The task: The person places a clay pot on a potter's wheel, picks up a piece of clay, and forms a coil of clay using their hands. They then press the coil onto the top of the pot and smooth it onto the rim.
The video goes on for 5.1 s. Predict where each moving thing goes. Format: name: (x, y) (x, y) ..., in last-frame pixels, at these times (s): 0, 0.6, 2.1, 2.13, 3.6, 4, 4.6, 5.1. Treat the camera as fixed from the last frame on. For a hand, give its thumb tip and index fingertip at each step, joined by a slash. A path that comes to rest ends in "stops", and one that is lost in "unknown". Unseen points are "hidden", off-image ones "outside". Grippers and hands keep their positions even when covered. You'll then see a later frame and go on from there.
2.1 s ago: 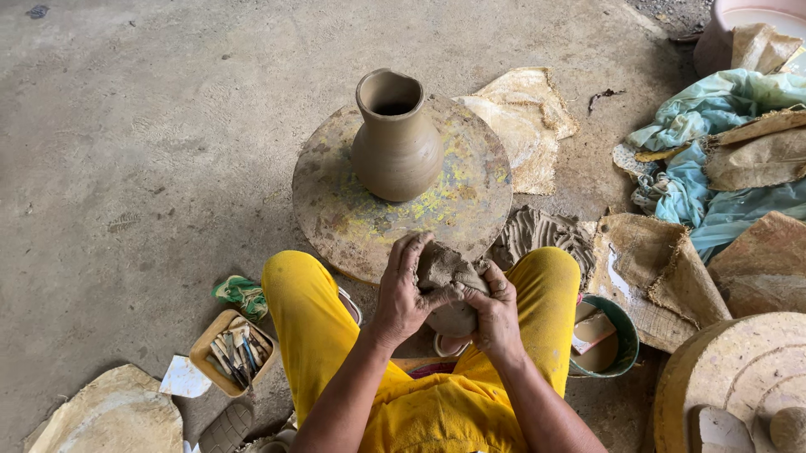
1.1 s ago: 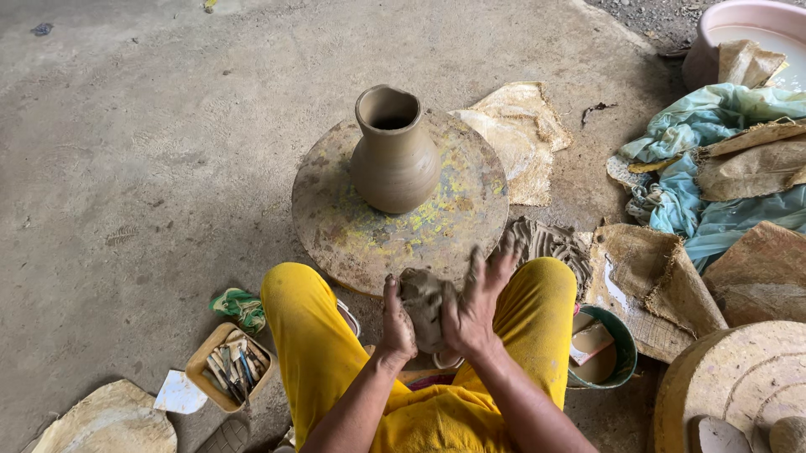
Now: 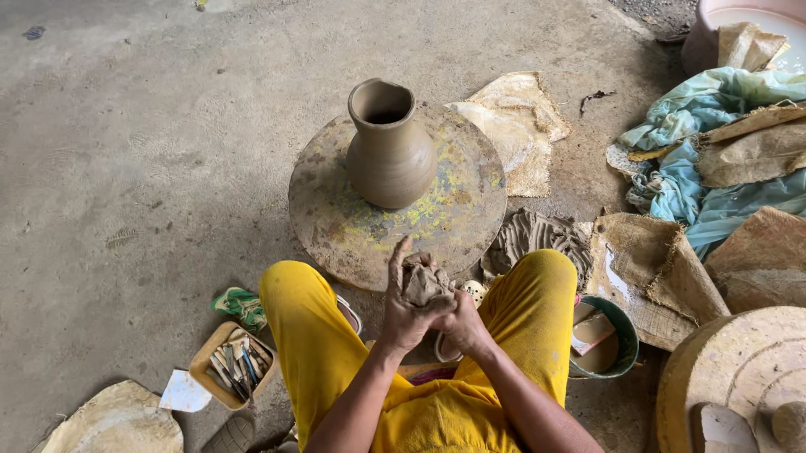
piece of wet clay (coil): (424, 283) (382, 265) (403, 275) (406, 273) (442, 282) (425, 296) (437, 284) (448, 258)
large rounded lump of clay: (443, 315) (751, 276) (742, 261) (746, 266) hidden hidden hidden hidden
left hand: (443, 300)/(402, 242) (368, 253)/(371, 229) (370, 252)/(391, 238) (374, 252)/(396, 239) (438, 286)/(434, 246) (442, 285)/(433, 272) (458, 289)/(442, 255) (476, 299)/(435, 233)
right hand: (418, 315)/(421, 294) (529, 271)/(531, 256) (562, 274)/(575, 231) (553, 272)/(567, 231) (430, 318)/(471, 256) (437, 353)/(461, 260) (428, 321)/(463, 262) (439, 309)/(471, 250)

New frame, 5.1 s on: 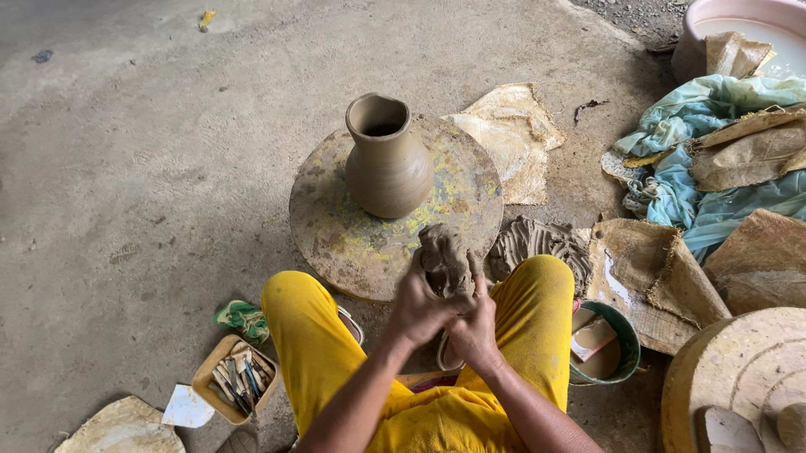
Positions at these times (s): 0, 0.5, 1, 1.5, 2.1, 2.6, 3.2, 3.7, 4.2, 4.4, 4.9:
piece of wet clay (coil): (445, 262) (446, 276) (439, 263) (473, 285) (494, 279) (487, 269) (457, 281) (460, 267) (459, 263) (450, 271) (463, 268)
left hand: (472, 301)/(431, 237) (467, 297)/(454, 255) (462, 296)/(447, 270) (484, 336)/(480, 283) (493, 343)/(494, 310) (491, 321)/(465, 252) (468, 338)/(454, 224) (472, 324)/(455, 242) (476, 324)/(431, 246) (464, 344)/(430, 226) (487, 334)/(448, 219)
right hand: (436, 313)/(467, 253) (431, 336)/(433, 281) (471, 332)/(471, 266) (469, 286)/(465, 222) (497, 289)/(491, 207) (496, 274)/(521, 202) (433, 271)/(440, 245) (448, 235)/(456, 212) (431, 238)/(449, 177) (430, 277)/(430, 222) (442, 267)/(438, 214)

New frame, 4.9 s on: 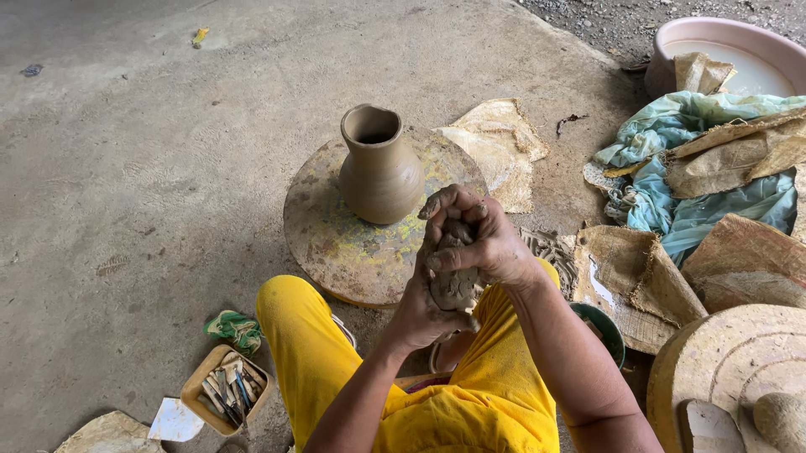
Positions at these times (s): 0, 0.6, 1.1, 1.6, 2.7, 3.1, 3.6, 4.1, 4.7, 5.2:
piece of wet clay (coil): (453, 267) (460, 269) (464, 247) (468, 255) (440, 262) (459, 267) (464, 211) (468, 166) (435, 153) (434, 155)
left hand: (477, 328)/(439, 223) (466, 338)/(454, 255) (469, 318)/(464, 273) (465, 326)/(459, 286) (453, 326)/(432, 226) (467, 319)/(462, 218) (464, 279)/(445, 202) (434, 236)/(419, 193) (378, 185)/(381, 146) (372, 176)/(363, 161)
right hand: (434, 264)/(431, 215) (447, 248)/(450, 203) (457, 239)/(454, 181) (457, 252)/(463, 171) (428, 297)/(412, 264) (446, 278)/(437, 244) (457, 181)/(449, 148) (511, 100)/(516, 74) (494, 114)/(504, 101) (494, 122)/(500, 112)

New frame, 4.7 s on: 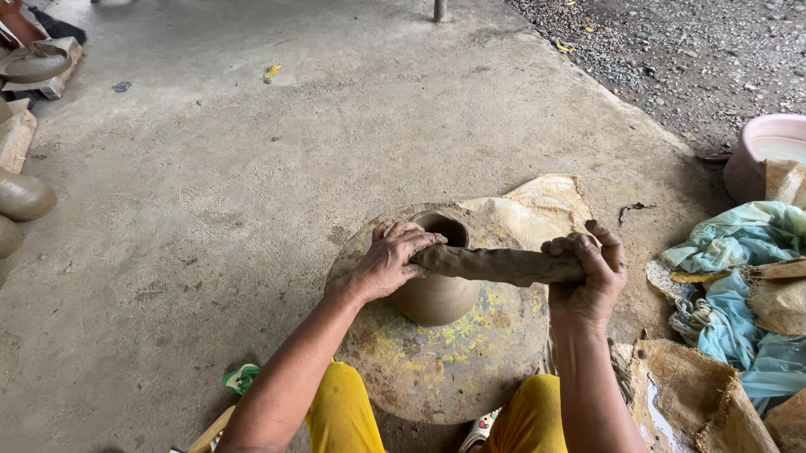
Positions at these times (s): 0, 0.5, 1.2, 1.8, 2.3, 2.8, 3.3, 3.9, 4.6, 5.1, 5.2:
piece of wet clay (coil): (499, 264) (498, 266) (497, 265) (502, 254) (502, 247) (504, 233) (489, 239) (494, 248) (497, 251) (488, 254) (486, 253)
left hand: (427, 280)/(437, 239) (422, 272)/(414, 251) (418, 251)/(397, 208) (427, 297)/(450, 219) (441, 300)/(453, 222) (456, 283)/(456, 211) (418, 366)/(389, 341) (420, 305)/(376, 263) (434, 296)/(474, 228) (431, 299)/(466, 231) (430, 299)/(463, 234)
right hand: (580, 241)/(593, 226) (577, 247)/(585, 234) (572, 239)/(581, 227) (569, 214)/(576, 203) (560, 199)/(567, 190) (554, 182)/(557, 175) (551, 181)/(552, 180) (545, 243)/(548, 206) (529, 248)/(536, 214) (520, 249)/(524, 218) (518, 249)/(522, 218)

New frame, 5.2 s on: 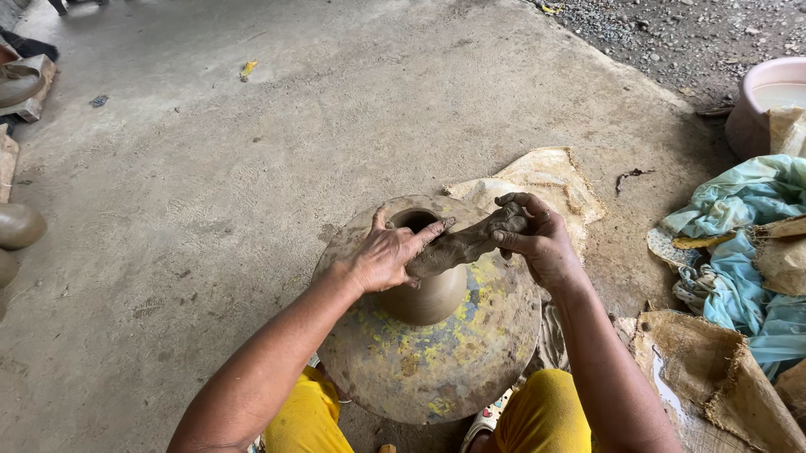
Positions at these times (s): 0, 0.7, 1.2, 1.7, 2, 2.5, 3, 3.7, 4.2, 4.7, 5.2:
piece of wet clay (coil): (465, 242) (461, 245) (456, 248) (452, 250) (450, 245) (443, 245) (436, 244) (432, 245) (425, 245) stops
left hand: (413, 293)/(441, 223) (416, 296)/(442, 218) (421, 295)/(447, 214) (424, 295)/(440, 218) (426, 289)/(441, 215) (429, 291)/(429, 215) (434, 287)/(433, 209) (433, 293)/(430, 209) (432, 292)/(425, 207) (435, 295)/(429, 207) (432, 302)/(423, 211)
right hand: (496, 236)/(498, 202) (486, 238)/(488, 207) (481, 250)/(480, 217) (472, 254)/(468, 220) (466, 252)/(460, 219) (492, 229)/(483, 189) (468, 290)/(496, 266) (466, 312)/(500, 297) (479, 299)/(513, 281) (478, 288)/(506, 272) (469, 300)/(495, 282)

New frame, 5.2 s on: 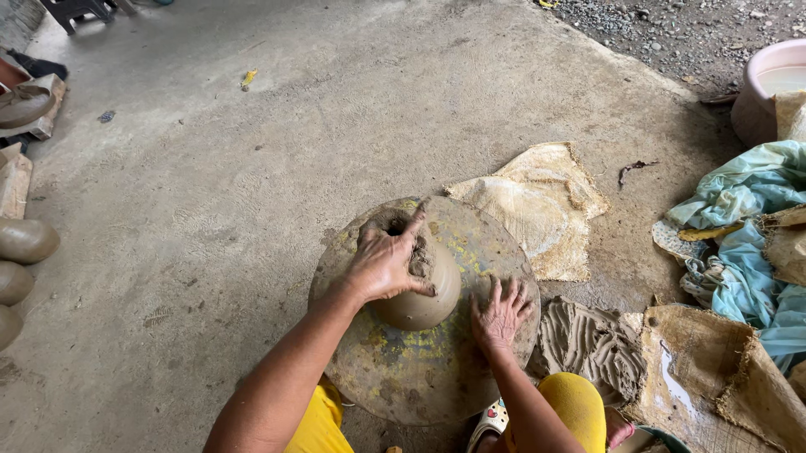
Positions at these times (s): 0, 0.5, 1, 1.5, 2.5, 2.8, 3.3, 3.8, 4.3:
piece of wet clay (coil): (416, 245) (414, 243) (414, 239) (416, 238) (406, 226) (413, 235) (414, 238) (418, 223) (423, 222)
clay pot: (413, 279) (414, 277) (414, 278) (415, 278) (412, 275) (410, 263) (411, 261) (413, 256) (415, 255)
round paint-flecked potter's wheel: (424, 311) (426, 307) (425, 311) (426, 311) (421, 312) (424, 303) (419, 291) stops
left hand: (428, 300)/(415, 208) (427, 297)/(418, 201) (426, 298)/(417, 205) (434, 294)/(416, 201) (436, 281)/(422, 209) (423, 253)/(410, 196) (395, 206)/(408, 192) (410, 230)/(402, 173) (436, 244)/(434, 208)
right hand: (471, 295)/(497, 276) (466, 314)/(495, 296) (478, 284)/(505, 264) (471, 309)/(502, 290) (475, 307)/(505, 287) (475, 297)/(502, 281) (446, 214)/(432, 201) (461, 195)/(450, 188) (448, 245)/(452, 234)

